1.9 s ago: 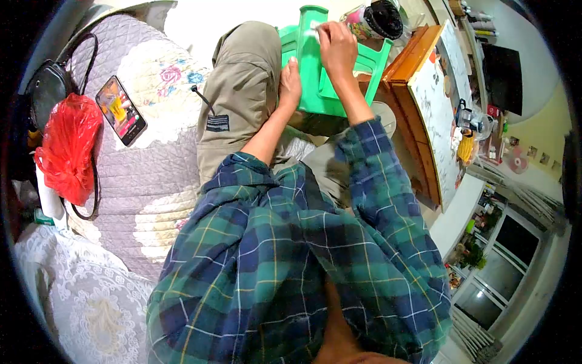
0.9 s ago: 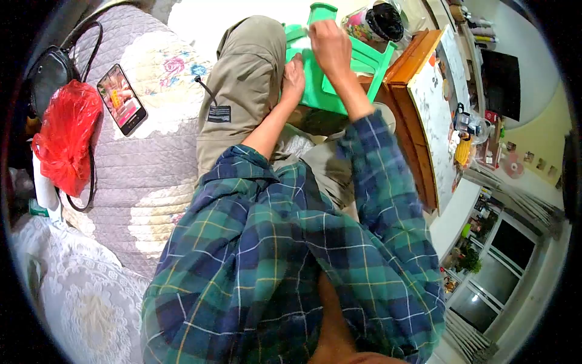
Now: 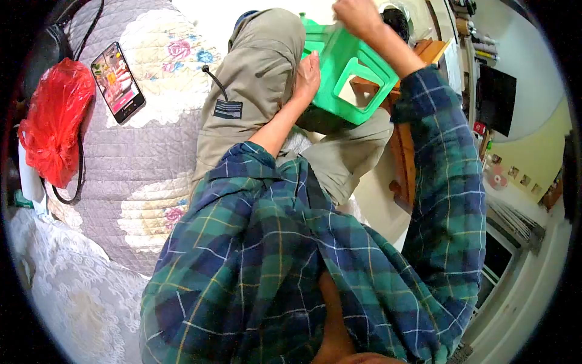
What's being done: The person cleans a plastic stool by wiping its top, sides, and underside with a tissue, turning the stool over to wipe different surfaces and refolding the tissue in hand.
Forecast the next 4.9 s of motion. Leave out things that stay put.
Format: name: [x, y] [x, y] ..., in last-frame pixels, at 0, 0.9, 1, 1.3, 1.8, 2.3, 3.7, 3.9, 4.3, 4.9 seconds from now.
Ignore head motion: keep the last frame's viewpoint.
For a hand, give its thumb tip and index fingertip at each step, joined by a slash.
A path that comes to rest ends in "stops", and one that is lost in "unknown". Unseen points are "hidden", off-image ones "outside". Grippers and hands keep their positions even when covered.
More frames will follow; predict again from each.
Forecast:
green plastic stool: [347, 73] [358, 85] [357, 84] [354, 83] [364, 79] [349, 59] [349, 54] [351, 56] [354, 61] [348, 60]
crumpled white tissue: hidden [341, 69] [340, 74] [337, 83] [332, 99] [360, 104] [339, 27] [352, 21] [341, 12] [343, 83]
left hand: [316, 52]/[313, 67] [344, 65]/[336, 79] unknown
right hand: [339, 17]/[343, 17] [353, 57]/[353, 56] unknown

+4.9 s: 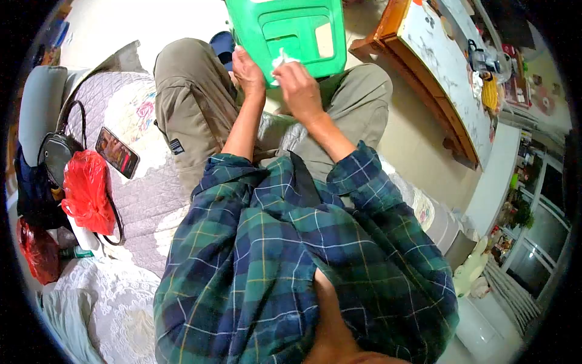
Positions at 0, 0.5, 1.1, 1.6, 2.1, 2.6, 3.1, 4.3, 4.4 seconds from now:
green plastic stool: [289, 35] [279, 35] [280, 38] [279, 37] [279, 39] [287, 40] [289, 22] [283, 38] [286, 39]
crumpled white tissue: [281, 62] [319, 56] [287, 57] [329, 20] [327, 29] [350, 89] [357, 89] [247, 1] [253, 22]
left hand: [237, 48]/[248, 51] [234, 50]/[241, 50] [229, 51]/[239, 52] [261, 44]/[242, 48] [257, 44]/[237, 52] [315, 37]/[297, 25] [251, 6]/[270, 23] [240, 39]/[251, 54] [240, 39]/[252, 54]
right hand: [284, 74]/[281, 72] [316, 60]/[317, 59] [294, 56]/[297, 54] [330, 25]/[330, 21] [330, 29]/[330, 24] [354, 82]/[355, 78] [365, 89]/[367, 81] [250, 1]/outside [256, 25]/[260, 23]

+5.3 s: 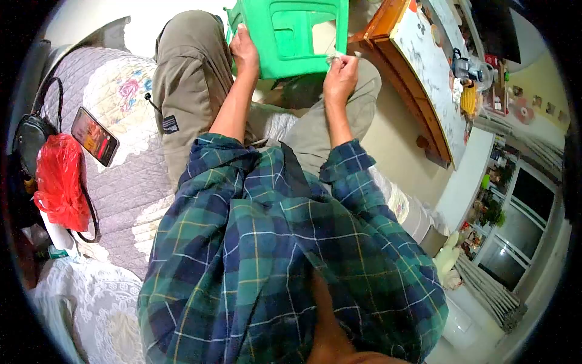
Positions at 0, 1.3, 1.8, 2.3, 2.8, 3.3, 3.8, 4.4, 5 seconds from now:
crumpled white tissue: [335, 56] [339, 14] [335, 15] outside [312, 1] outside [297, 4] [348, 30] [346, 20]
left hand: [242, 24]/[253, 28] [242, 24]/[251, 41] [243, 23]/[249, 41] [242, 24]/[251, 39] [242, 24]/[251, 40] [242, 23]/[248, 41] [242, 22]/[252, 33] [242, 22]/[252, 34] [242, 23]/[250, 37]
right hand: [334, 61]/[338, 60] [344, 13]/[339, 10] [333, 9]/[330, 6] outside outside outside [310, 7]/outside [345, 32]/[350, 29] [344, 18]/[348, 15]

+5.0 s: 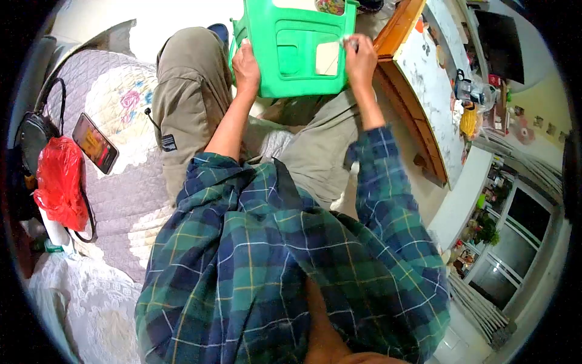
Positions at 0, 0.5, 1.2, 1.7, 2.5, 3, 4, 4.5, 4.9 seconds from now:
green plastic stool: [296, 49] [293, 46] [290, 47] [293, 44] [284, 41] [288, 47] stops
crumpled white tissue: [349, 43] [316, 25] [314, 64] [313, 93] [298, 69] [299, 87] [317, 91] [307, 92] [285, 94]
left hand: [244, 41]/[252, 56] [243, 38]/[250, 56] [242, 41]/[249, 56] [242, 41]/[252, 43] [247, 67]/[235, 55] [87, 140]/[69, 123] [74, 141]/[73, 128] stops
right hand: [347, 40]/[351, 37] [316, 29]/[317, 24] [263, 6]/outside [319, 98]/[315, 91] [298, 74]/[299, 69] [294, 89]/[296, 85] [311, 93]/[313, 88] [303, 94]/[302, 90] [290, 99]/[285, 92]

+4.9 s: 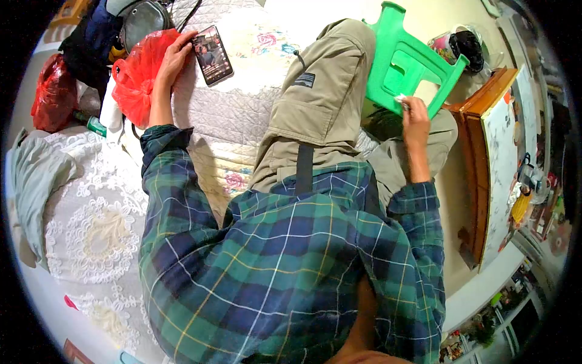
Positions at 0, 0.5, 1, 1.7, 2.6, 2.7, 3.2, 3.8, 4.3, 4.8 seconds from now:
green plastic stool: [411, 66] [410, 70] [405, 74] [404, 72] [413, 69] [431, 76] [415, 68] [391, 66] stops
crumpled white tissue: [402, 101] [436, 111] [448, 76] [427, 59] [463, 152] [462, 175] [450, 159] [436, 143] [421, 105] [411, 104]
left hand: [191, 44]/[196, 33] [401, 104]/[414, 83] [400, 102]/[404, 97] [398, 103]/[404, 97] [419, 89]/[426, 62] [438, 59]/[431, 32] [405, 36]/[397, 38] [369, 49]/[365, 44] [415, 101]/[413, 101] [398, 78]/[397, 83]
right hand: [404, 107]/[404, 99] [435, 114]/[437, 107] [448, 78]/[450, 74] [426, 62]/[430, 59] [467, 154]/[469, 151] [468, 176]/[469, 173] [457, 161]/[457, 160] [441, 143]/[442, 141] [428, 113]/[427, 109] [435, 123]/[430, 121]

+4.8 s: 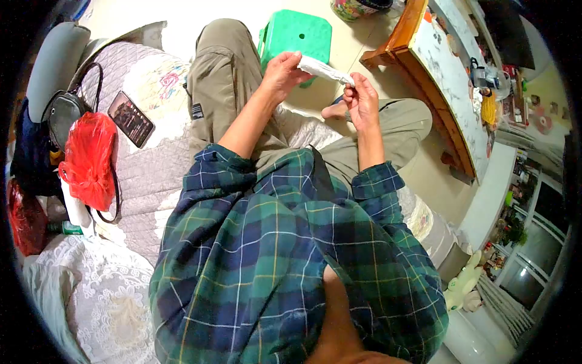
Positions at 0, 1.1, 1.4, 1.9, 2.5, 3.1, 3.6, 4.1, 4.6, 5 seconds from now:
crumpled white tissue: [324, 70] [331, 95] [332, 105] [331, 60] [281, 28] [306, 39] [327, 49] [315, 39] [284, 28] [304, 52]
left hand: [300, 53]/[302, 57] [324, 92]/[324, 87] [329, 102]/[330, 96] outside [278, 6]/[275, 4] [278, 11]/[279, 11] [284, 14]/[287, 12] [285, 9]/[284, 7] stops
right hand: [357, 76]/[351, 76] [342, 96]/[334, 91] [330, 100]/[324, 97] [328, 63]/[329, 61] [276, 48]/[283, 26] [274, 45]/[274, 35] [314, 60]/[324, 47] [305, 57]/[312, 41] [278, 46]/[284, 28] [306, 55]/[307, 51]

